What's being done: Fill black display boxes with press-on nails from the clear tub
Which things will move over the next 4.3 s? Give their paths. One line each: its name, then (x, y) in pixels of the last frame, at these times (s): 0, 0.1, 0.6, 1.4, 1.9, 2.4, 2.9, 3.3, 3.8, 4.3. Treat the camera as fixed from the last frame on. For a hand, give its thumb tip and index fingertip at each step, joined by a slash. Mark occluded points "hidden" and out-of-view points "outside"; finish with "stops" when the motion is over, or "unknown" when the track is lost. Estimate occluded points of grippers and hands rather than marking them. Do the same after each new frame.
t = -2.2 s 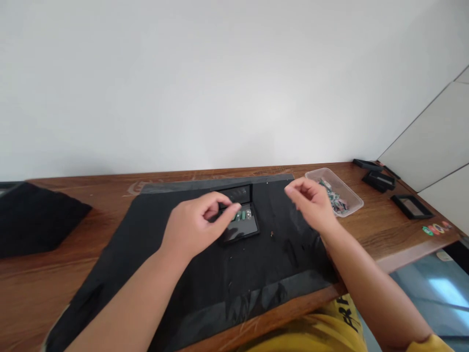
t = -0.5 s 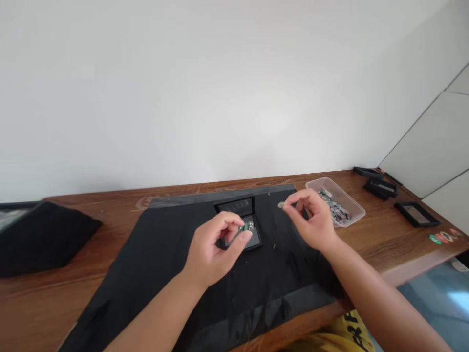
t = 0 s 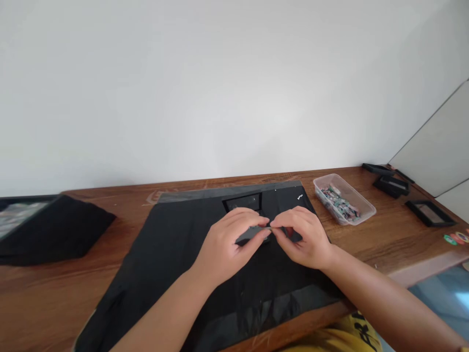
silver glitter press-on nail: (267, 229) (269, 227) (268, 230) (239, 240) (238, 243) (234, 237) (235, 233) (238, 235) (239, 244) (239, 239)
green press-on nail: (270, 229) (270, 227) (272, 227) (276, 220) (272, 222) (269, 227) (256, 236) (251, 234) (246, 240) (243, 239)
left hand: (263, 224)/(269, 225) (264, 225)/(271, 228) (262, 225)/(266, 234) (232, 232)/(234, 246) (227, 235)/(231, 246) (234, 240)/(223, 243) (238, 236)/(228, 237) (233, 235)/(235, 238) (234, 243)/(236, 245) (226, 250)/(213, 248)
right hand: (274, 226)/(269, 230) (274, 225)/(268, 229) (276, 221)/(275, 221) (279, 219)/(273, 217) (276, 224)/(270, 224) (275, 226)/(267, 229) (259, 236)/(253, 239) (255, 235)/(245, 238) (250, 242)/(241, 241) (250, 243)/(235, 237)

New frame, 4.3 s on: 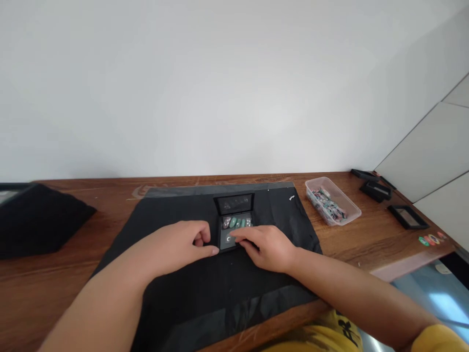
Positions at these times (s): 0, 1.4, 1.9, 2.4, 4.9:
left hand: (214, 249)/(201, 247) (226, 240)/(222, 238) (226, 241)/(215, 243) (230, 237)/(220, 239) (209, 262)/(199, 262)

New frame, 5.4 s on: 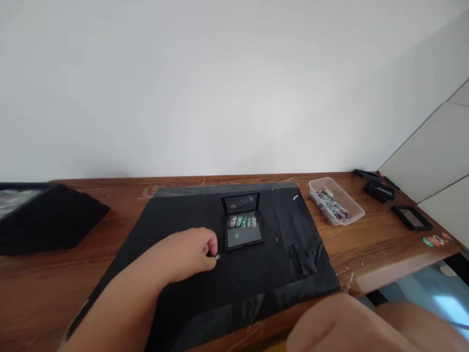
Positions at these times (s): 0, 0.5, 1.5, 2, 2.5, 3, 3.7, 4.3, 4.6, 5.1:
silver glitter press-on nail: (218, 257) (222, 250) (232, 236) (227, 236) (227, 233) (230, 235) (234, 234) stops
left hand: (204, 266)/(208, 260) (202, 267)/(204, 264) (238, 237)/(221, 242) (231, 237)/(219, 243) (228, 229)/(221, 239) (230, 230)/(221, 244) (234, 238)/(224, 237) (233, 240)/(229, 239) (234, 243)/(230, 242) (246, 236)/(243, 239)

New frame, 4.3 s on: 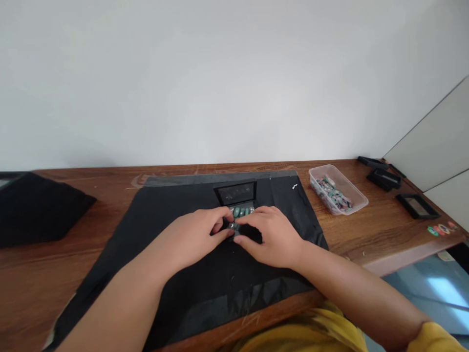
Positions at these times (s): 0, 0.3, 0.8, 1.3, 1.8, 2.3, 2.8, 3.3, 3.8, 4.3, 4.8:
dark green press-on nail: hidden hidden hidden hidden hidden (330, 179) (264, 207) (248, 220) (247, 222) (246, 223) (244, 227)
left hand: (229, 229)/(226, 228) (230, 232)/(227, 232) (243, 226)/(241, 228) (236, 230)/(230, 221) (231, 231)/(225, 223) (235, 221)/(228, 219) (228, 211)/(217, 214) (231, 223)/(222, 220) (233, 230)/(232, 223) stops
right hand: (231, 239)/(231, 223) (232, 240)/(231, 225) (281, 181)/(277, 180) (327, 192)/(323, 182) (329, 194)/(322, 183) (332, 182)/(332, 175) (256, 210)/(264, 206) (244, 225)/(242, 218) (249, 224)/(242, 221) (248, 224)/(241, 221) (245, 230)/(239, 225)

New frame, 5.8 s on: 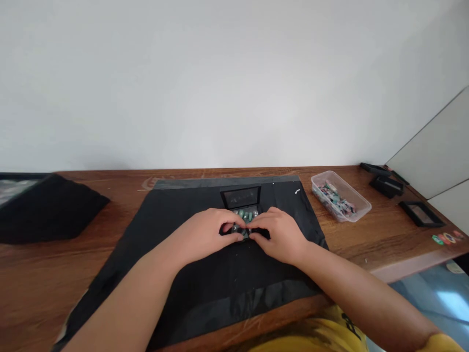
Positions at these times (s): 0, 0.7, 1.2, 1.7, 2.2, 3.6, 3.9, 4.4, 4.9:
left hand: (240, 235)/(241, 233) (242, 234)/(240, 234) (240, 230)/(240, 230) (235, 234)/(235, 229) (236, 231)/(235, 228) (234, 230)/(236, 234) (234, 231)/(237, 231) (228, 229)/(220, 231) (228, 231)/(228, 225)
right hand: (248, 234)/(241, 230) (249, 234)/(245, 234) (255, 230)/(249, 235) (251, 234)/(240, 224) (246, 233)/(237, 229) (249, 233)/(238, 237) (247, 233)/(237, 236) (238, 241)/(242, 242) (239, 244)/(238, 245)

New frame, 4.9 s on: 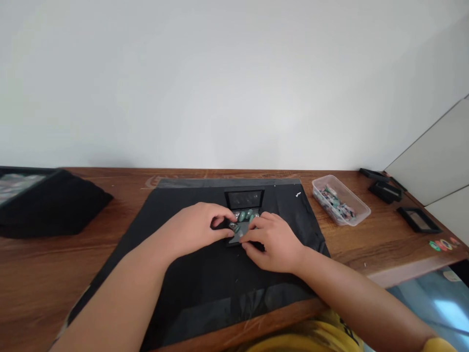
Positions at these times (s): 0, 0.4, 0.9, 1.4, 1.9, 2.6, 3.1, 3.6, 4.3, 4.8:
left hand: (230, 232)/(229, 226) (225, 226)/(224, 226) (230, 233)/(224, 234) (231, 228)/(217, 234) (232, 224)/(212, 233) (225, 235)/(215, 240) (223, 234)/(221, 227) (232, 229)/(221, 237) (236, 243)/(217, 245) (236, 239)/(216, 242)
right hand: (240, 244)/(239, 246) (237, 248)/(236, 240) (245, 244)/(236, 243) (245, 241)/(237, 239) (236, 237)/(238, 240) (235, 243)/(241, 241) (232, 249)/(238, 243) (233, 250)/(240, 246) (243, 239)/(257, 250) (242, 243)/(244, 244)

